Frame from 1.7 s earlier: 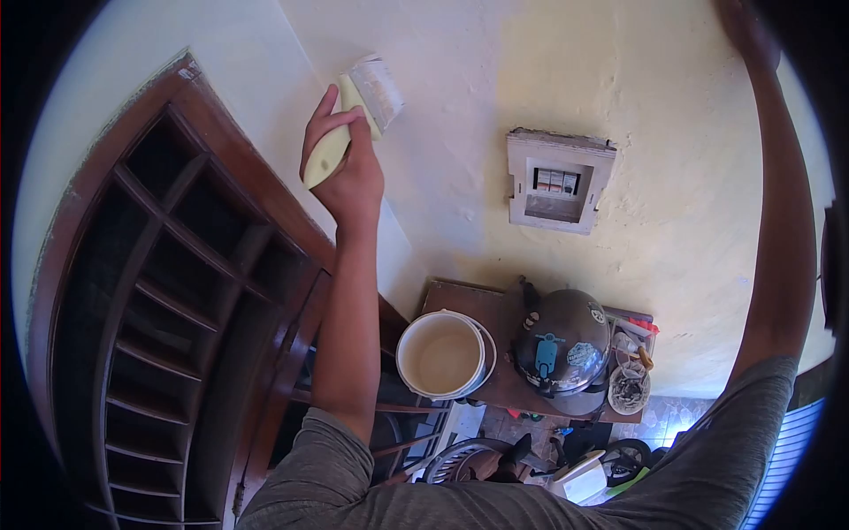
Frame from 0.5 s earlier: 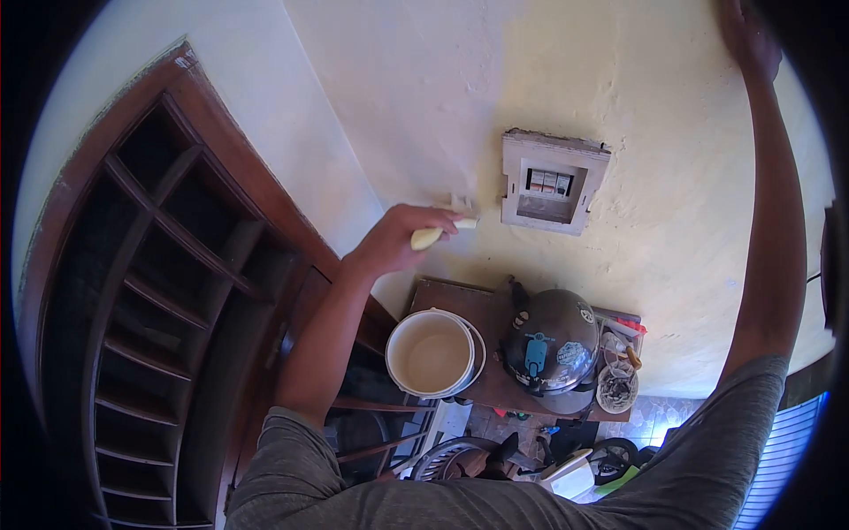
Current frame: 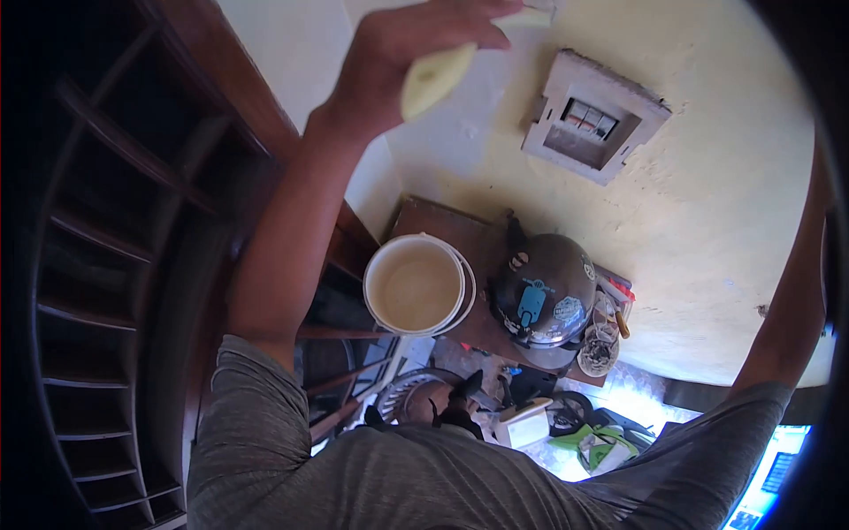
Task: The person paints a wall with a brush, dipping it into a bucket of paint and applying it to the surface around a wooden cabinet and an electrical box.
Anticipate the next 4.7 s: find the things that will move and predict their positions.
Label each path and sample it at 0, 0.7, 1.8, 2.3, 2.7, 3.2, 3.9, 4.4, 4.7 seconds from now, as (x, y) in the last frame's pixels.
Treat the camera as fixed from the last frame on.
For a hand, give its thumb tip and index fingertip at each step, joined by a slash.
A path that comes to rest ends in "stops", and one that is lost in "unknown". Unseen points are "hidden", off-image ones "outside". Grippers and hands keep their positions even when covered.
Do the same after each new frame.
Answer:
paintbrush with pale yellow handle: (471, 33) (466, 143) (454, 181) (440, 116) (439, 119) (448, 194) (396, 86) (458, 180) (458, 201)
left hand: (475, 47)/(488, 44) (462, 152)/(471, 151) (447, 192)/(462, 188) (426, 127)/(451, 125) (440, 145)/(453, 142) (440, 207)/(452, 207) (444, 59)/(452, 59) (442, 203)/(458, 198) (446, 207)/(461, 208)

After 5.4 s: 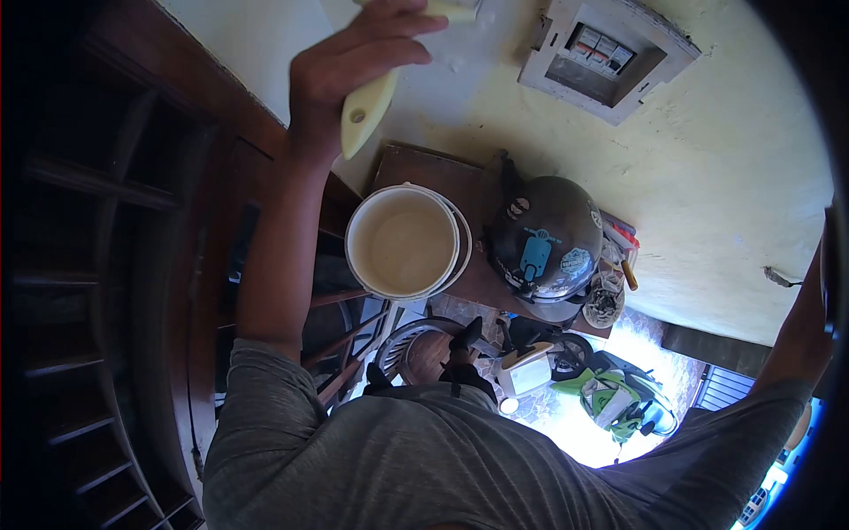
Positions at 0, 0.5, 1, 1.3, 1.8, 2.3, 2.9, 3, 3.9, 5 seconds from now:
paintbrush with pale yellow handle: (405, 33) (405, 93) (405, 129) (342, 142) (414, 391) (493, 392) (504, 347) (495, 340) (362, 343) (397, 376)
white paint bucket: (405, 242) (405, 242) (405, 242) (405, 242) (405, 242) (405, 242) (406, 247) (404, 248) (370, 328) (362, 349)

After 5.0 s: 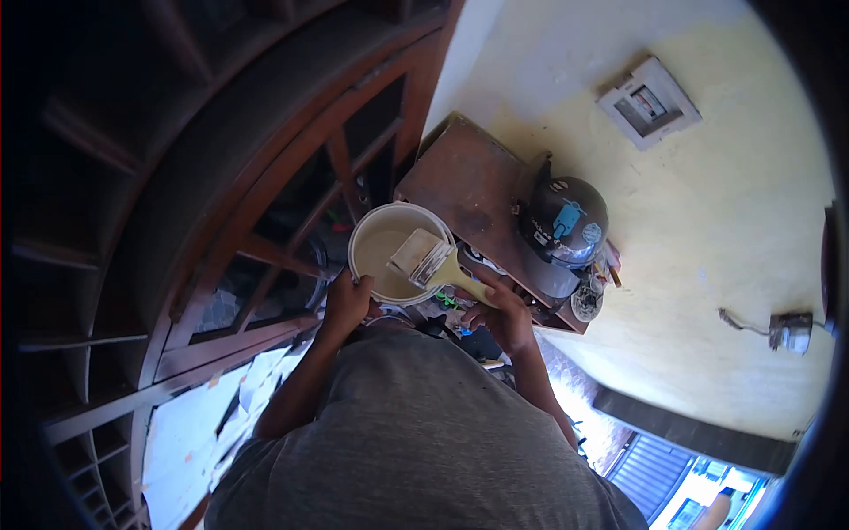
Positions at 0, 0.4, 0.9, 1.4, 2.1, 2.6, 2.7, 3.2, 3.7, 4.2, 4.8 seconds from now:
paintbrush with pale yellow handle: (448, 270) (443, 291) (475, 183) (494, 147) (497, 138) (520, 102) (520, 102) (479, 142) (514, 119) (521, 115) (490, 146)
white paint bucket: (401, 253) (401, 263) (385, 262) (372, 279) (368, 279) (369, 278) (370, 277) (359, 302) stops
left hand: (369, 279)/(368, 270) (368, 283)/(368, 275) (354, 288)/(355, 279) (343, 303)/(342, 295) (337, 302)/(338, 295) (337, 300)/(338, 289) (338, 300)/(337, 288) (327, 325)/(324, 303) (327, 328)/(325, 303) stops
right hand: (492, 292)/(474, 274) (467, 321)/(458, 307) (474, 196)/(464, 207) (485, 147)/(476, 151) (491, 147)/(483, 152) (512, 109)/(498, 113) (509, 110)/(495, 116) (473, 146)/(466, 154) (506, 121)/(495, 126) (512, 122)/(503, 131) (486, 146)/(475, 154)

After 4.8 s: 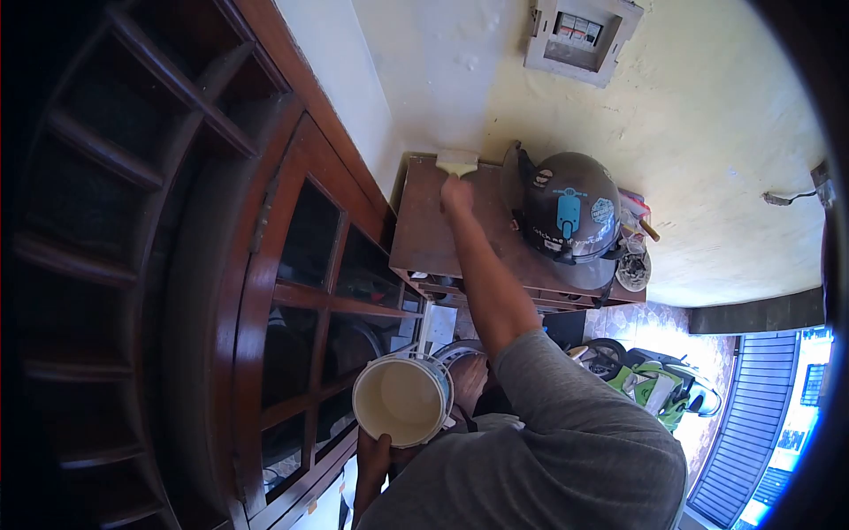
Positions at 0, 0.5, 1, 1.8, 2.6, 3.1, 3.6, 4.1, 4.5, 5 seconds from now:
paintbrush with pale yellow handle: (456, 168) (465, 48) (451, 172) (458, 75) (479, 23) (477, 120) (485, 96) (478, 58) (477, 73) (456, 173)
right hand: (452, 171)/(448, 184) (460, 73)/(451, 92) (447, 181)/(448, 193) (455, 97)/(445, 113) (472, 43)/(458, 64) (473, 124)/(463, 137) (484, 112)/(473, 129) (469, 72)/(461, 82) (473, 92)/(467, 109) (452, 181)/(444, 194)

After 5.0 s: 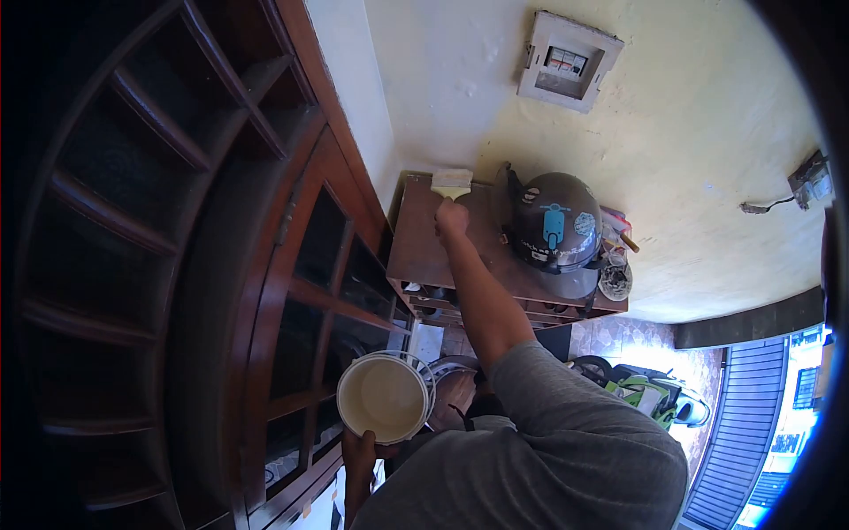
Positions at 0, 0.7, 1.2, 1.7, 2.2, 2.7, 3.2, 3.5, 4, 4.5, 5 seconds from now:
paintbrush with pale yellow handle: (451, 191) (444, 96) (447, 186) (448, 152) (443, 127) (432, 187) (437, 147) (429, 82) (431, 163) (435, 188) (433, 71)
right hand: (447, 198)/(439, 210) (440, 118)/(429, 130) (442, 194)/(437, 208) (438, 158)/(431, 170) (439, 142)/(434, 158) (431, 192)/(429, 205) (428, 153)/(421, 165) (422, 93)/(413, 112) (429, 173)/(423, 187) (428, 189)/(418, 202) (429, 86)/(420, 104)

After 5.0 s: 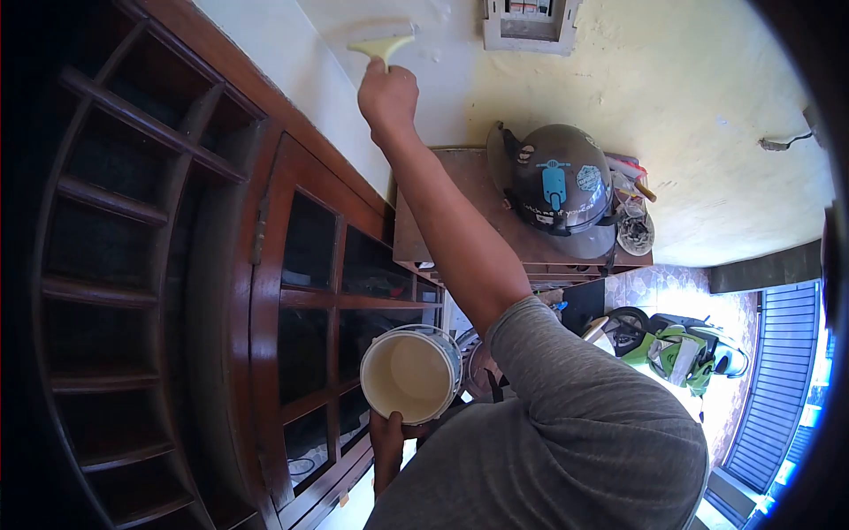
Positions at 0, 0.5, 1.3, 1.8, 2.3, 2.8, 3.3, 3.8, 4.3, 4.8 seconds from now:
paintbrush with pale yellow handle: (381, 48) (438, 120) outside (455, 112) outside (441, 113) (302, 3) outside (402, 113) hidden
right hand: (379, 64)/(378, 85) (438, 133)/(435, 149) outside (453, 120)/(443, 135) outside/(398, 4) (441, 118)/(439, 133) (320, 1)/outside outside (395, 115)/(392, 127) unknown

